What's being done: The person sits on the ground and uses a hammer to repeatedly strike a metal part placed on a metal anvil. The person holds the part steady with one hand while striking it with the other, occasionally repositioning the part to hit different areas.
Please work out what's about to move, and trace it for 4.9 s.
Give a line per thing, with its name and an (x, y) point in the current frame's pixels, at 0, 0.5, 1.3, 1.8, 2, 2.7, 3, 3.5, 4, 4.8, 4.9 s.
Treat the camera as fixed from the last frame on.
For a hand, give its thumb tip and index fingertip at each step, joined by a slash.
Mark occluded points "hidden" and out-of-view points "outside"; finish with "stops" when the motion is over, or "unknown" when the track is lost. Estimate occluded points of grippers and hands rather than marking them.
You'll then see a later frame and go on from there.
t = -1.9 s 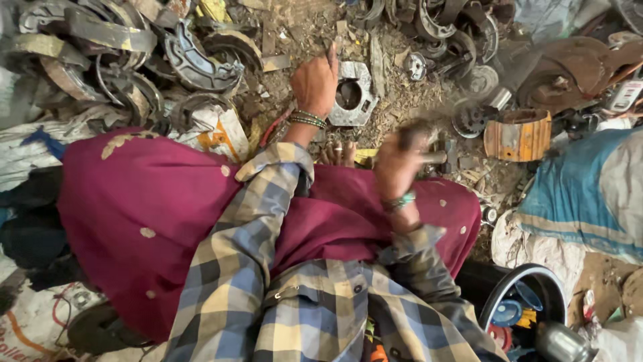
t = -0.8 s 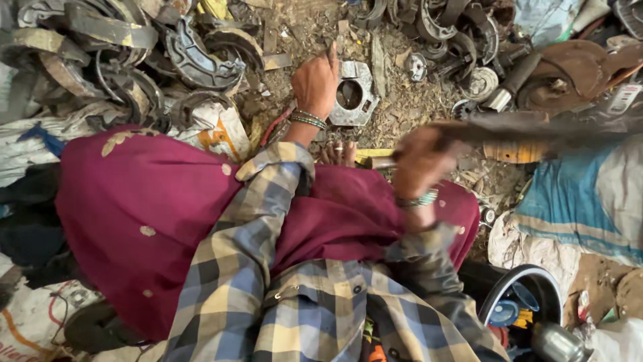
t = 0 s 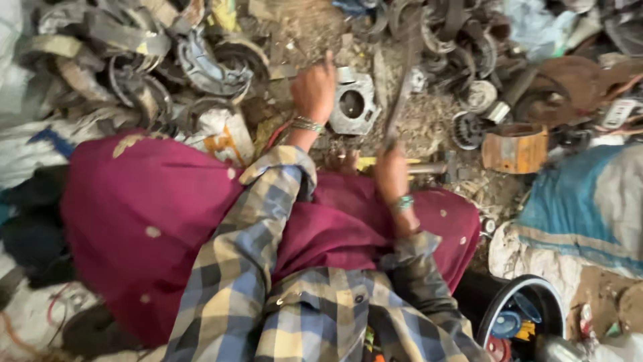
curved machete blade: (402, 90) (371, 95) (423, 90) (400, 90) (535, 106) (422, 85) (416, 93) (402, 116) (404, 111) (423, 119) (424, 119)
curved brake shoe with tan face: (342, 74) (335, 71) (338, 77) (337, 74) (335, 75) (331, 78) (315, 74) hidden hidden (172, 15) (172, 15)
left hand: (336, 52)/(328, 82) (325, 50)/(319, 82) (325, 49)/(315, 83) (320, 47)/(312, 83) (320, 49)/(313, 81) (314, 50)/(306, 79) (300, 41)/(305, 77) (189, 16)/outside (332, 108)/(329, 89) (311, 120)/(312, 105) (310, 121)/(310, 107)
right hand: (380, 137)/(391, 132) (362, 148)/(375, 138) (385, 146)/(398, 136) (369, 144)/(381, 140) (416, 132)/(425, 122) (379, 137)/(392, 127) (380, 134)/(388, 131) (380, 129)/(386, 125) (360, 133)/(383, 117) (405, 149)/(421, 131) (407, 149)/(420, 133)

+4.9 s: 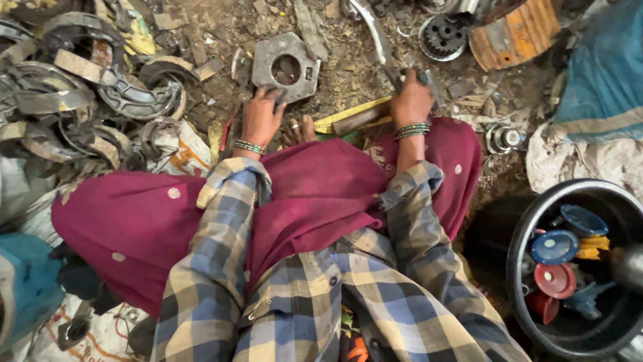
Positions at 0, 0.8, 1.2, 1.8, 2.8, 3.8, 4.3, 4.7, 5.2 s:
curved machete blade: (382, 50) (399, 38) (404, 44) stops
wooden-handled hammer: (378, 114) (378, 114) (378, 114) (378, 114) (378, 114) (378, 114) (378, 114) (386, 107) (399, 94)
curved grey brake shoe: hidden hidden hidden hidden outside (307, 70) (312, 70) stops
left hand: (287, 102)/(282, 88) (292, 116)/(292, 104) (286, 115)/(287, 105) (280, 81)/(269, 54) outside (309, 90)/(298, 68) (309, 94)/(301, 70) (317, 94)/(307, 74) (312, 102)/(306, 82)
right hand: (399, 88)/(406, 64) (399, 73)/(405, 60) (367, 94)/(373, 78) (353, 97)/(357, 80) (344, 88)/(346, 69) (381, 67)/(399, 50) (390, 89)/(389, 94) (387, 90)/(391, 92) (421, 77)/(415, 83)

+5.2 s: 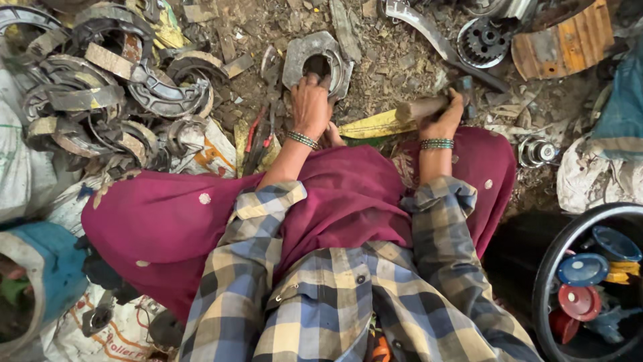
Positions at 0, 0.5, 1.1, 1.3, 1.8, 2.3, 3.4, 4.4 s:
wooden-handled hammer: (437, 105) (432, 107) (382, 91) (458, 72) (394, 81) (398, 72) (529, 71) (388, 78)
curved grey brake shoe: (336, 68) (342, 61) (349, 59) stops
left hand: (334, 98)/(329, 77) (343, 91)/(338, 71) (350, 94)/(345, 82) (351, 95)/(347, 81) (344, 87)/(343, 78) (350, 95)/(346, 85) (352, 98)/(345, 85) (350, 98)/(347, 92)
right hand: (452, 79)/(444, 84) (430, 96)/(434, 90) (383, 106)/(403, 81) (455, 96)/(508, 64) (393, 95)/(403, 80) (389, 92)/(405, 69) (538, 88)/(612, 60) (406, 79)/(425, 53)

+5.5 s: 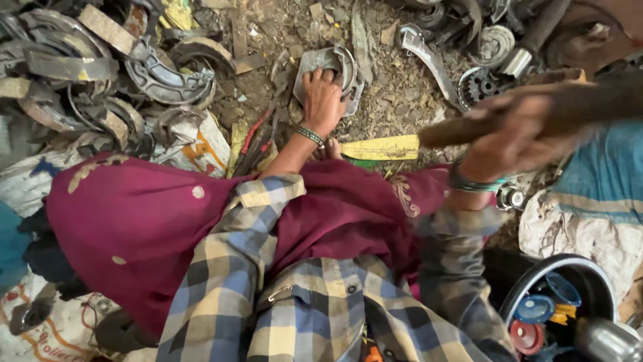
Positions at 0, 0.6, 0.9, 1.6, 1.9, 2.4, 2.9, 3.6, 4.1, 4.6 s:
wooden-handled hammer: (573, 109) (508, 90) (565, 127) (461, 98) (422, 94) (382, 101) (563, 132) (538, 119) (566, 103) (432, 81)
left hand: (347, 98)/(342, 83) (347, 99)/(339, 88) (347, 101)/(341, 82) (346, 101)/(339, 86) (346, 95)/(337, 81) (348, 95)/(340, 78) (347, 99)/(340, 82) (335, 88)/(341, 72) (342, 92)/(340, 71) (339, 89)/(338, 66)
right hand: (506, 109)/(541, 87) (465, 98)/(487, 82) (472, 97)/(509, 80) (422, 81)/(438, 69) (411, 99)/(431, 83) (382, 112)/(396, 93) (472, 96)/(506, 81) (451, 100)/(483, 86) (498, 95)/(536, 80) (410, 100)/(426, 87)

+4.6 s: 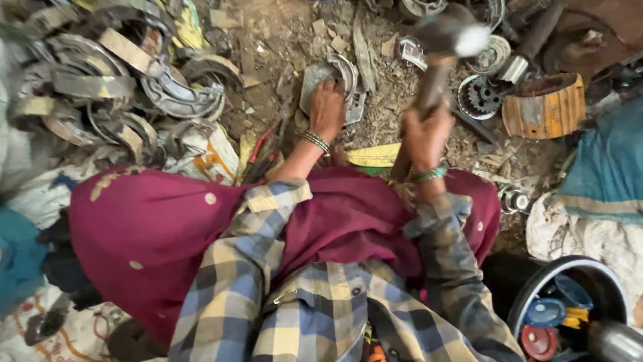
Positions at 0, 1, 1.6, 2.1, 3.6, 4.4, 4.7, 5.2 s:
wooden-handled hammer: (432, 90) (558, 122) (574, 123) (520, 94) (396, 109) stops
curved grey brake shoe: (347, 74) (345, 73) (347, 69) (346, 64) (339, 67) (338, 96) (354, 91) (341, 80)
left hand: (341, 100)/(341, 79) (343, 101)/(340, 84) (343, 97)/(343, 82) (342, 91)/(344, 79) (344, 81)/(333, 65) (336, 59)/(327, 62) (366, 108)/(338, 60) (324, 102)/(340, 68)
right hand: (412, 109)/(427, 96) (464, 105)/(500, 89) (495, 105)/(518, 89) (464, 104)/(476, 90) (382, 113)/(391, 106) (379, 113)/(387, 105) stops

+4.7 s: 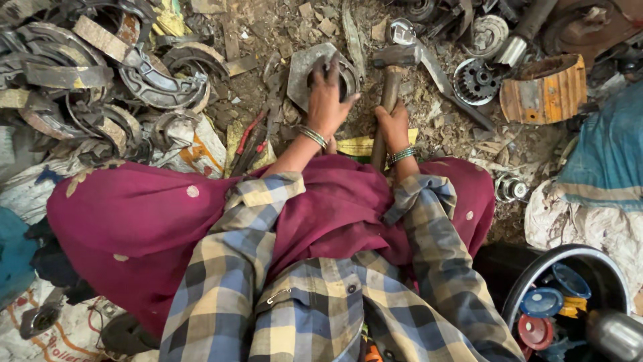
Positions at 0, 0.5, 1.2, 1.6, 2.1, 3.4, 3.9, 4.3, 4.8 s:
wooden-handled hammer: (389, 98) (388, 96) (384, 96) (547, 101) (492, 70) (444, 73) (392, 90) (563, 88) (385, 95)
curved grey brake shoe: (348, 78) (335, 68) (337, 68) (342, 69) (344, 65) (341, 59) (338, 57) (341, 59) (327, 54)
left hand: (361, 96)/(330, 46) (317, 90)/(333, 55) (332, 95)/(335, 82) (335, 96)/(337, 91) (332, 92)/(335, 87) (335, 85)/(336, 79) (335, 88)/(336, 77) (337, 83)/(337, 74) (323, 78)/(324, 70)
right hand: (375, 100)/(382, 94) (374, 100)/(380, 93) (370, 102)/(384, 87) (470, 85)/(513, 71) (453, 73)/(483, 57) (421, 82)/(444, 62) (376, 104)/(393, 84) (481, 66)/(530, 47) (371, 106)/(387, 90)

